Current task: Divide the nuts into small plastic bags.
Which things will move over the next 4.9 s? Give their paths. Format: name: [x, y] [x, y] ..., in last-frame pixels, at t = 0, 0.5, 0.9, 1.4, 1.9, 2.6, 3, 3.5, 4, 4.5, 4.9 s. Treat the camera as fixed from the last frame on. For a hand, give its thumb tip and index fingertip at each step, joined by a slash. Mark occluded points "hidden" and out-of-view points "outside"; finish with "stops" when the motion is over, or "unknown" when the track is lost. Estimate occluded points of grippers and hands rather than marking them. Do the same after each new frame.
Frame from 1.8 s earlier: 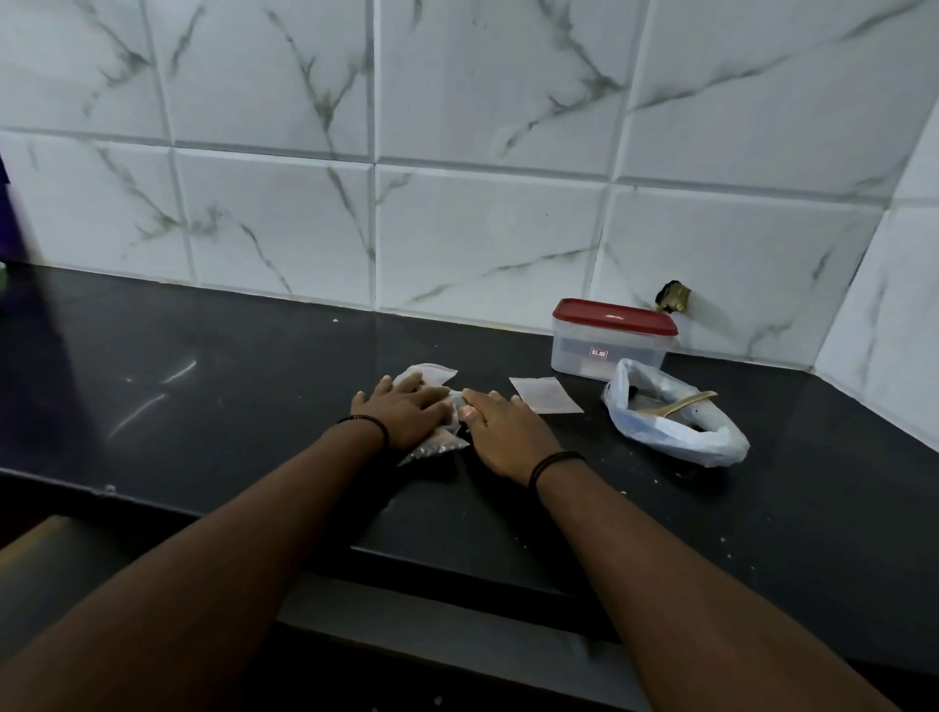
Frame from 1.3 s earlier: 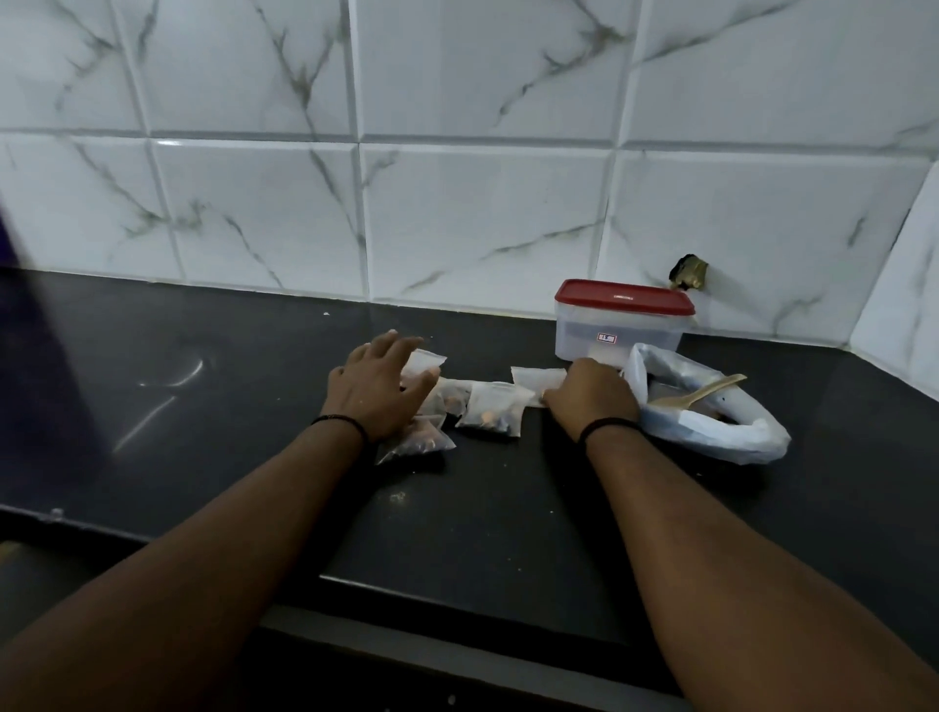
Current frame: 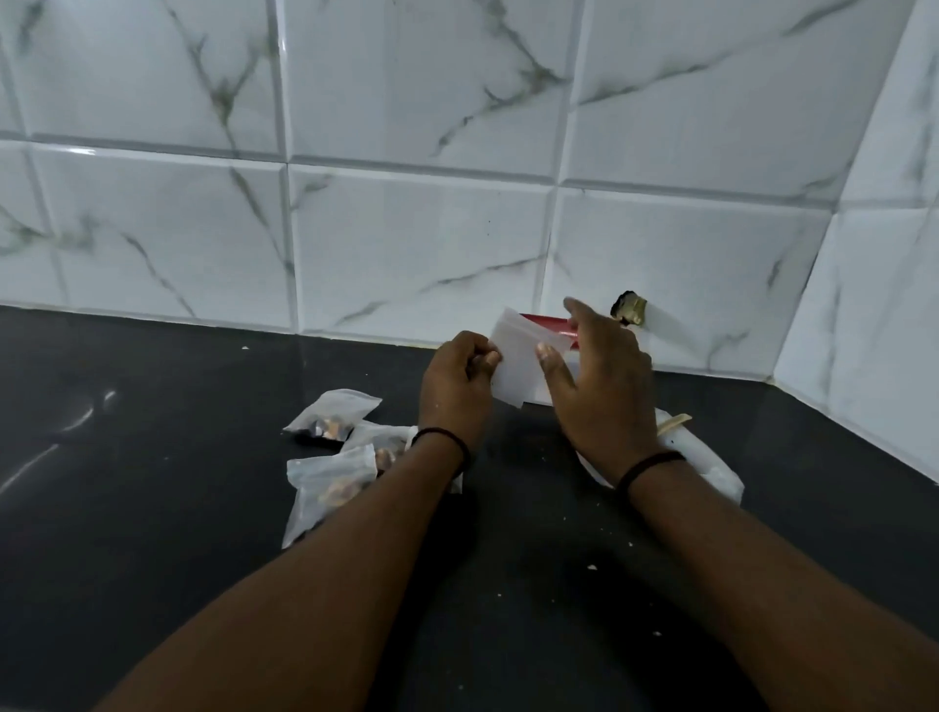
small clear zip bag: [524, 357] [546, 353] [560, 353] [551, 361] [569, 375] [555, 388] [544, 384] [544, 394] [547, 397] [549, 388] [552, 396]
left hand: [491, 357]/[495, 359] [555, 358]/[542, 376] [538, 373]/[541, 392] [533, 375]/[522, 397] [551, 379]/[535, 402] [567, 410]/[554, 366] [564, 403]/[552, 371] [574, 411]/[554, 383] [577, 415]/[562, 370] [568, 406]/[559, 359] [581, 424]/[559, 373]
right hand: [546, 343]/[566, 309] [568, 364]/[568, 364] [548, 387]/[549, 384] [589, 379]/[594, 386] [600, 379]/[606, 389] [559, 381]/[581, 369] [544, 373]/[536, 382] [565, 369]/[533, 411] [588, 366]/[545, 417] [598, 365]/[562, 410] [602, 373]/[562, 413]

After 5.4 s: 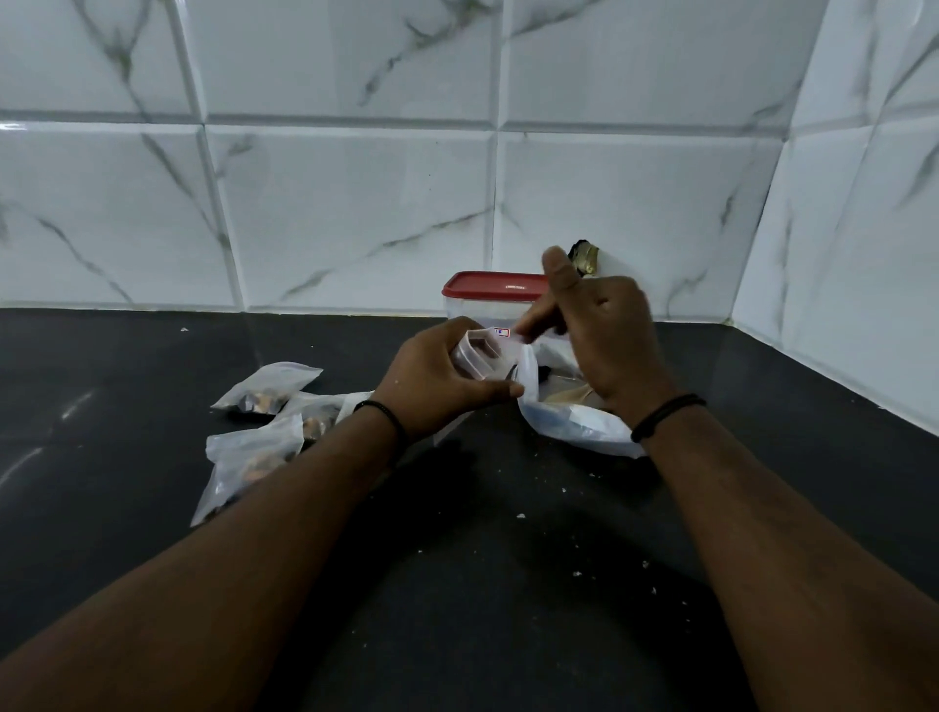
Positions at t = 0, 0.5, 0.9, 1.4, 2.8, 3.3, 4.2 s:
small clear zip bag: [484, 360] [521, 387] [545, 410] [504, 391] [515, 393] [484, 368] [478, 367]
wooden spoon: [569, 395] [587, 388] [599, 373] [556, 340] [546, 341] [575, 336] [578, 348]
large white plastic bag of nuts: [575, 407] [575, 407] [575, 407] [561, 410] [541, 409] [537, 394] [540, 401]
left hand: [519, 389]/[499, 350] [551, 415]/[538, 364] [572, 440]/[568, 385] [525, 424]/[526, 383] [532, 428]/[542, 393] [514, 399]/[501, 366] [503, 393]/[488, 359]
right hand: [544, 255]/[518, 327] [602, 360]/[619, 367] [601, 366]/[615, 349] [556, 327]/[554, 331] [539, 333]/[541, 335] [574, 316]/[587, 327] [608, 324]/[607, 334]

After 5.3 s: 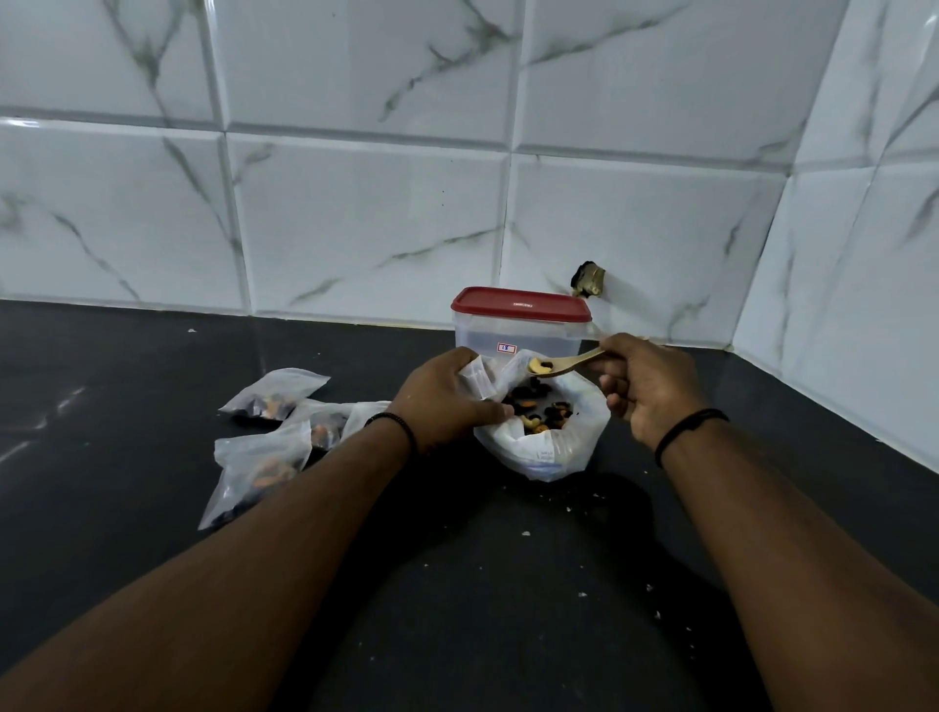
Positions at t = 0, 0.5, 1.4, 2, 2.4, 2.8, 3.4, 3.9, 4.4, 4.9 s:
wooden spoon: [572, 361] [535, 326] [571, 377] [539, 326] [554, 385] [584, 378] [518, 333] [546, 387] [554, 393] [529, 342]
right hand: [600, 344]/[599, 350] [537, 310]/[539, 315] [593, 362]/[590, 367] [558, 305]/[561, 317] [562, 368]/[565, 384] [606, 364]/[609, 369] [524, 316]/[527, 314] [556, 377]/[562, 386] [576, 384]/[578, 381] [545, 323]/[546, 326]

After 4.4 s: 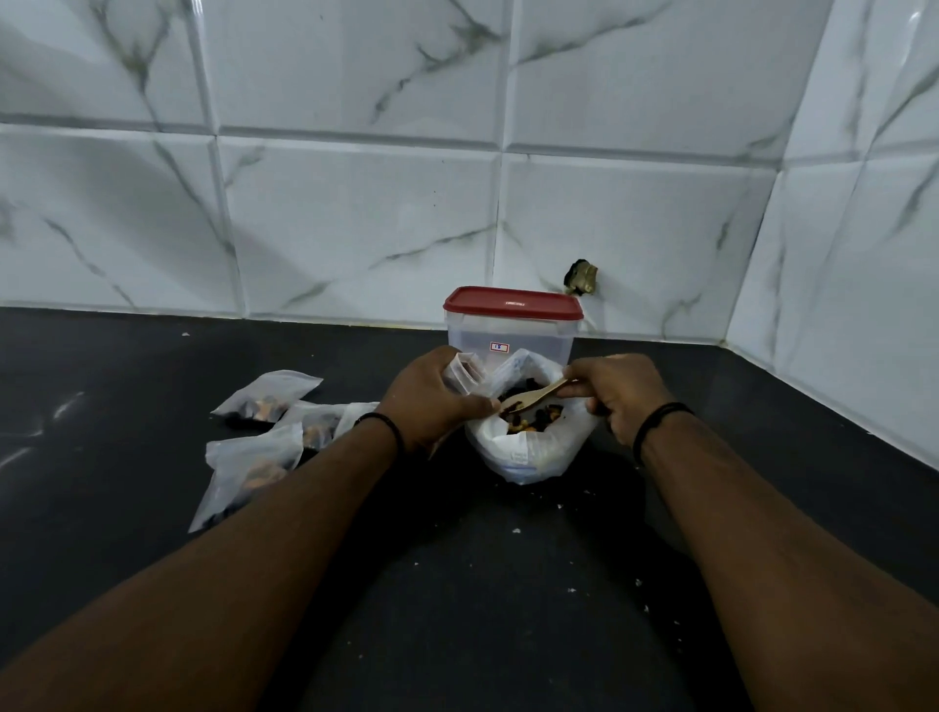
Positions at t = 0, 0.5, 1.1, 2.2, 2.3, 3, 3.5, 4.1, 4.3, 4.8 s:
wooden spoon: [546, 391] [515, 341] [559, 389] [552, 382] [554, 367] [562, 357] [528, 395] [527, 344] [494, 342] [547, 381]
left hand: [496, 404]/[482, 369] [498, 400]/[482, 369] [497, 404]/[479, 370] [499, 404]/[478, 369] [496, 405]/[478, 370] [495, 404]/[477, 370] [487, 404]/[474, 370] [490, 401]/[474, 368] [492, 401]/[476, 367] [474, 398]/[465, 368]
right hand: [568, 381]/[569, 379] [534, 321]/[535, 324] [577, 367]/[578, 382] [577, 364]/[575, 365] [581, 350]/[580, 353] [587, 336]/[587, 347] [542, 384]/[545, 389] [550, 326]/[555, 332] [500, 334]/[503, 329] [568, 363]/[569, 376]

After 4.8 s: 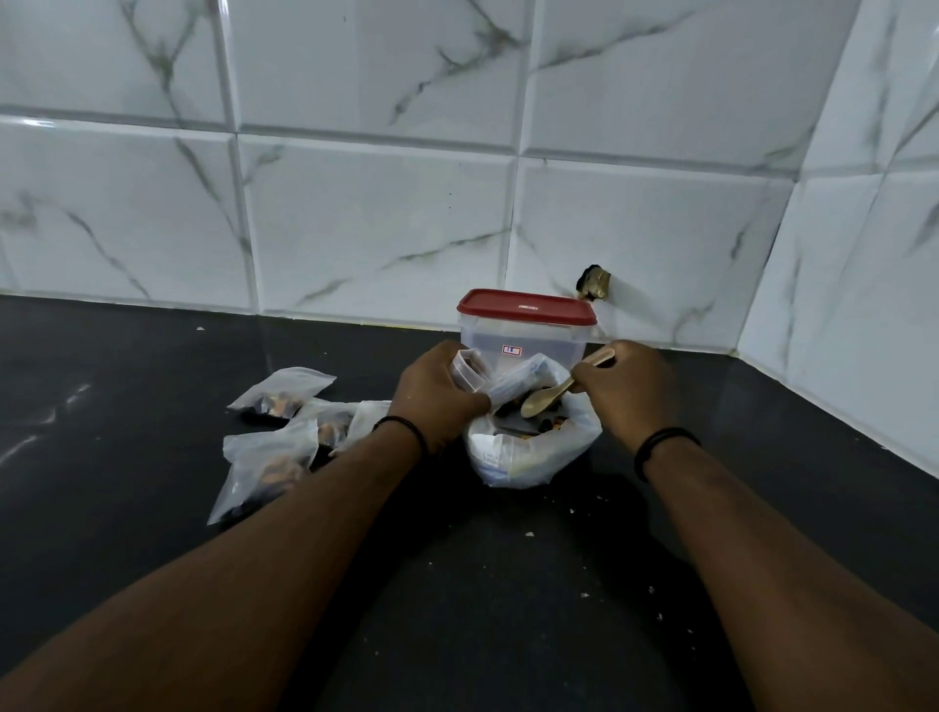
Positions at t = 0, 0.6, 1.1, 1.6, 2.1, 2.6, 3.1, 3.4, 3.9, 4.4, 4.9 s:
small clear zip bag: [469, 373] [470, 375] [468, 372] [471, 375] [470, 375] [472, 373] [436, 357] [433, 366] [476, 383] [507, 378] [517, 387]
wooden spoon: [562, 386] [546, 389] [546, 399] [520, 348] [517, 348] [560, 402] [620, 372] stops
large white plastic bag of nuts: [533, 423] [529, 425] [530, 424] [529, 425] [529, 425] [529, 425] [513, 439] [546, 424] [563, 442] stops
left hand: [488, 400]/[479, 370] [489, 402]/[483, 369] [488, 399]/[478, 368] [502, 400]/[481, 366] [502, 399]/[478, 363] [497, 399]/[477, 368] [473, 344]/[447, 326] [464, 340]/[445, 330] [464, 341]/[519, 324] [482, 343]/[480, 344] [487, 348]/[485, 361]
right hand: [582, 369]/[583, 381] [555, 373]/[563, 385] [570, 386]/[576, 387] [529, 333]/[535, 333] [520, 345]/[524, 336] [573, 387]/[584, 388] [474, 384]/[501, 399] [523, 442]/[529, 422] [496, 351]/[496, 360] [530, 339]/[531, 350] [505, 352]/[511, 353]

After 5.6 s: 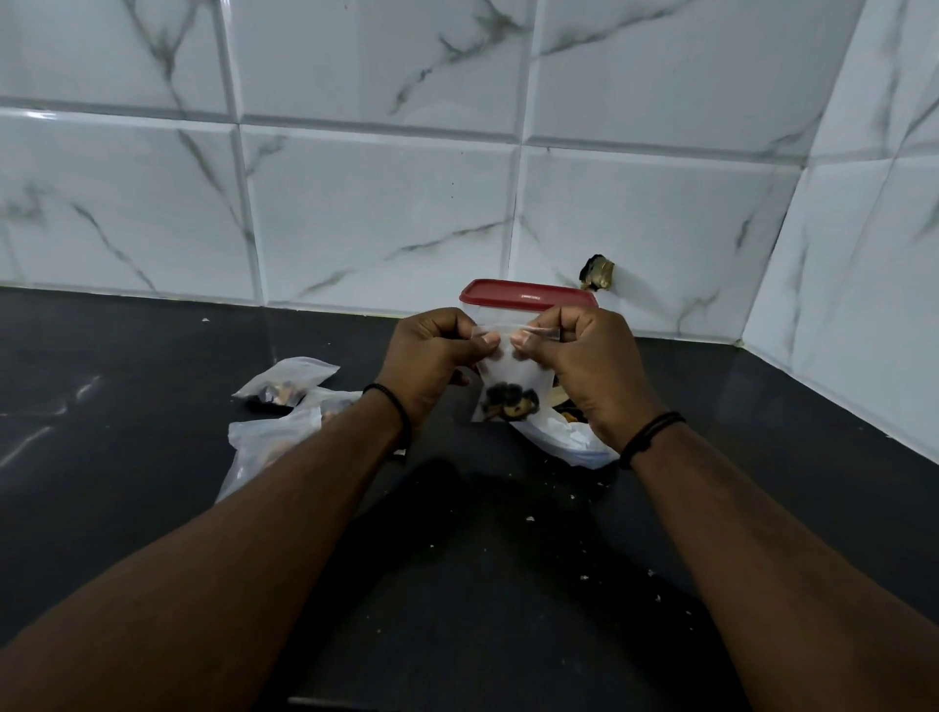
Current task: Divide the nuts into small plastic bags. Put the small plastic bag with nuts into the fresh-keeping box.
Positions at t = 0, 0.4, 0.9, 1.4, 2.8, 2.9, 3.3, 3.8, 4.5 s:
small clear zip bag: [512, 376] [506, 358] [469, 393] [379, 441] [358, 442] stops
wooden spoon: [559, 395] [559, 395] [559, 395] [559, 395] [574, 387] [582, 366] [661, 396] [608, 364] hidden
large white plastic bag of nuts: [565, 430] [565, 430] [565, 430] [565, 430] [559, 406] [560, 407] [562, 406] [554, 397] [546, 397]
left hand: [491, 341]/[478, 349] [482, 319]/[479, 334] [357, 318]/[378, 313] [339, 433]/[333, 403] [516, 385]/[496, 414] [509, 374]/[493, 415] [517, 393]/[495, 426] [489, 374]/[495, 383] [514, 368]/[499, 385]
right hand: [515, 336]/[520, 339] [536, 319]/[530, 329] [497, 345]/[493, 355] [400, 422]/[417, 415] [600, 375]/[594, 376] [617, 358]/[609, 358] [694, 399]/[688, 402] [611, 356]/[619, 370] [593, 385]/[604, 403]

